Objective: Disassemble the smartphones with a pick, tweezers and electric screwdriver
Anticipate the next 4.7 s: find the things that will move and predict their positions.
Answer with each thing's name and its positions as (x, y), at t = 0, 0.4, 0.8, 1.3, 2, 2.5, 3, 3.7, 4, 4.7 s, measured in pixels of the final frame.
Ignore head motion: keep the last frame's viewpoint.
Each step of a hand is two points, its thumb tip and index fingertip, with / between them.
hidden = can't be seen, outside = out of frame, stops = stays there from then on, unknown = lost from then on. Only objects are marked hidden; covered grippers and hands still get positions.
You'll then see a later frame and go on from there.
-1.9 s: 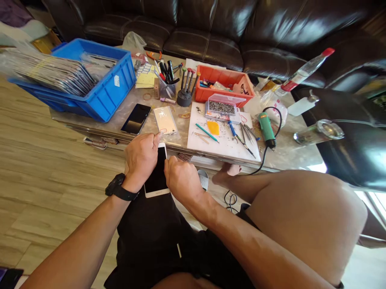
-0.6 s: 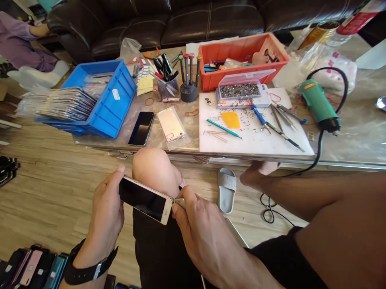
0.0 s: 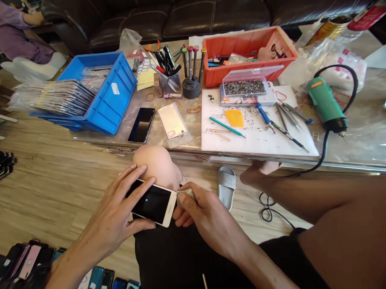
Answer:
white smartphone: (151, 202) (153, 204) (153, 203) (153, 197) (140, 193) stops
flat metal opening pick: (185, 194) (185, 201) (188, 196) (210, 190) (243, 190) (265, 189) (257, 186) (261, 175) (251, 175) (260, 164)
left hand: (153, 213)/(153, 178) (158, 214)/(157, 181) (156, 209)/(153, 180) (158, 204)/(153, 176) (227, 189)/(228, 196) (259, 184)/(250, 204) (254, 180)/(242, 197) (263, 176)/(252, 184) unknown
right hand: (178, 191)/(178, 204) (180, 197)/(184, 216) (183, 190)/(184, 204) (208, 178)/(204, 189) (259, 164)/(227, 192) (284, 165)/(262, 196) (266, 170)/(261, 195) (275, 160)/(256, 180) (267, 167)/(243, 175) (268, 165)/(255, 166)

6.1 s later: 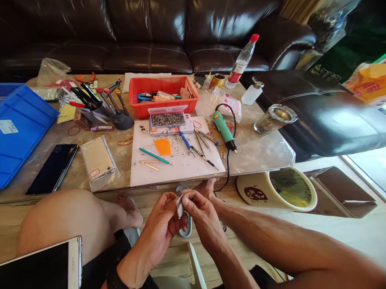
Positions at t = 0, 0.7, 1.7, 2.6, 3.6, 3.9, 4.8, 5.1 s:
flat metal opening pick: (180, 206) (172, 184) (172, 183) (171, 185) (173, 184) stops
left hand: (180, 198)/(178, 200) (174, 184)/(172, 186) (174, 183)/(171, 188) (172, 182)/(170, 189) (175, 181)/(172, 189) (175, 183)/(173, 190) (174, 183)/(172, 188) (175, 184)/(173, 187)
right hand: (183, 198)/(182, 204) (173, 186)/(173, 188) (173, 181)/(174, 188) (171, 183)/(172, 188) stops

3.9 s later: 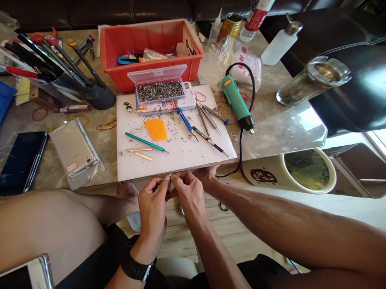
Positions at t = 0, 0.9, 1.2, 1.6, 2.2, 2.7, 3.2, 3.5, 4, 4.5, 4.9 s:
white smartphone: (24, 277) (24, 277) (24, 277) (24, 277) (24, 277) (24, 277) (24, 277) (24, 277) (51, 270) outside outside
flat metal opening pick: (171, 178) (169, 179) (171, 177) (171, 177) (168, 176) (172, 195) (170, 210) (178, 163) (175, 154) stops
left hand: (172, 175)/(170, 183) (171, 176)/(169, 179) (172, 176)/(171, 179) (171, 175)/(170, 181) (171, 175)/(170, 180) (167, 199)/(168, 190) (162, 208)/(164, 215) (147, 223)/(144, 197) outside outside outside
right hand: (172, 176)/(174, 182) (170, 175)/(173, 180) (171, 175)/(173, 179) (171, 175)/(173, 179) (170, 174)/(172, 180) (172, 200)/(173, 193) (162, 215)/(170, 213) (176, 157)/(181, 157) (122, 198)/(134, 189) unknown

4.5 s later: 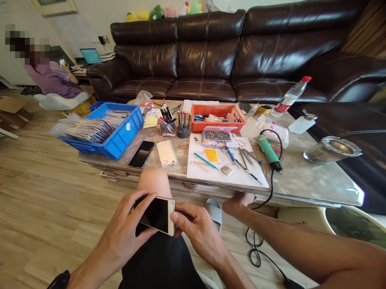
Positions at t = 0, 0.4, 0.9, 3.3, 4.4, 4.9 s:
white smartphone: (154, 214) (166, 212) (165, 221) (154, 200) stops
thin black and silver pry tool: (249, 172) (249, 172) (249, 172) hidden (181, 188) (187, 164)
left hand: (148, 219)/(154, 194) (156, 221)/(166, 205) (162, 224)/(170, 201) (155, 195)/(137, 179) (157, 196)/(131, 184) (156, 199)/(132, 182)
right hand: (170, 212)/(161, 216) (187, 212)/(169, 218) (186, 215)/(173, 239) unknown

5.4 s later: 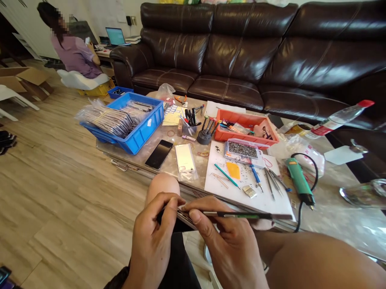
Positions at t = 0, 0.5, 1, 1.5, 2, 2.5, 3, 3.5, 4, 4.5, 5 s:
white smartphone: (180, 218) (181, 217) (185, 215) (187, 220) (188, 216) (188, 220) (184, 222) (184, 226) (209, 220) (233, 251) (236, 263)
thin black and silver pry tool: (236, 214) (230, 269) (244, 224) (252, 238) (227, 287) (246, 201) (238, 196) (249, 201) (269, 192) stops
left hand: (175, 196)/(183, 204) (177, 194)/(184, 195) (180, 196)/(184, 194) (181, 196)/(185, 193) (181, 196)/(184, 193) (183, 200)/(186, 195) (192, 224)/(188, 212) (190, 221)/(187, 208) (215, 222)/(216, 205) (239, 278)/(264, 288) outside
right hand: (190, 208)/(183, 211) (200, 233)/(192, 226) (202, 211)/(194, 216) (207, 219)/(200, 221) (209, 241)/(198, 228) (208, 208)/(203, 221) (208, 205)/(200, 219) (231, 200)/(212, 205) (270, 192)/(270, 201) (259, 247)/(217, 244) outside/(224, 261)

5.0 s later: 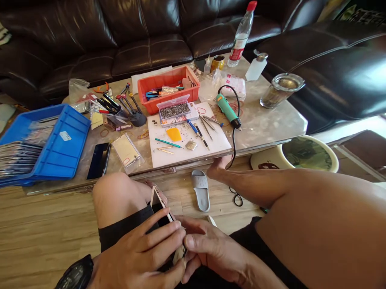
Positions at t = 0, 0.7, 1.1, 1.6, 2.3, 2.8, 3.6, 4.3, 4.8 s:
white smartphone: (166, 218) (181, 225) (174, 214) (163, 152) (149, 137) (144, 140) (151, 139) (150, 141) (158, 145)
phone back cover: hidden (186, 224) (179, 212) (174, 146) (175, 125) (162, 135) (146, 148) stops
green electric screwdriver: (228, 111) (228, 111) (228, 111) (228, 111) (228, 111) (228, 111) (228, 111) (231, 103) outside
left hand: (166, 255)/(184, 265) (168, 258)/(188, 245) (156, 210)/(153, 200) (154, 136)/(170, 133) (147, 127)/(151, 124) (141, 130)/(145, 125) (145, 128)/(152, 124) (128, 122)/(146, 115) (141, 124)/(157, 119)
right hand: (185, 243)/(163, 222) (184, 265)/(171, 229) (175, 248)/(168, 210) (171, 163)/(167, 151) (167, 123)/(173, 132) (151, 144)/(160, 150) (203, 104)/(204, 107) (220, 105)/(225, 101) outside

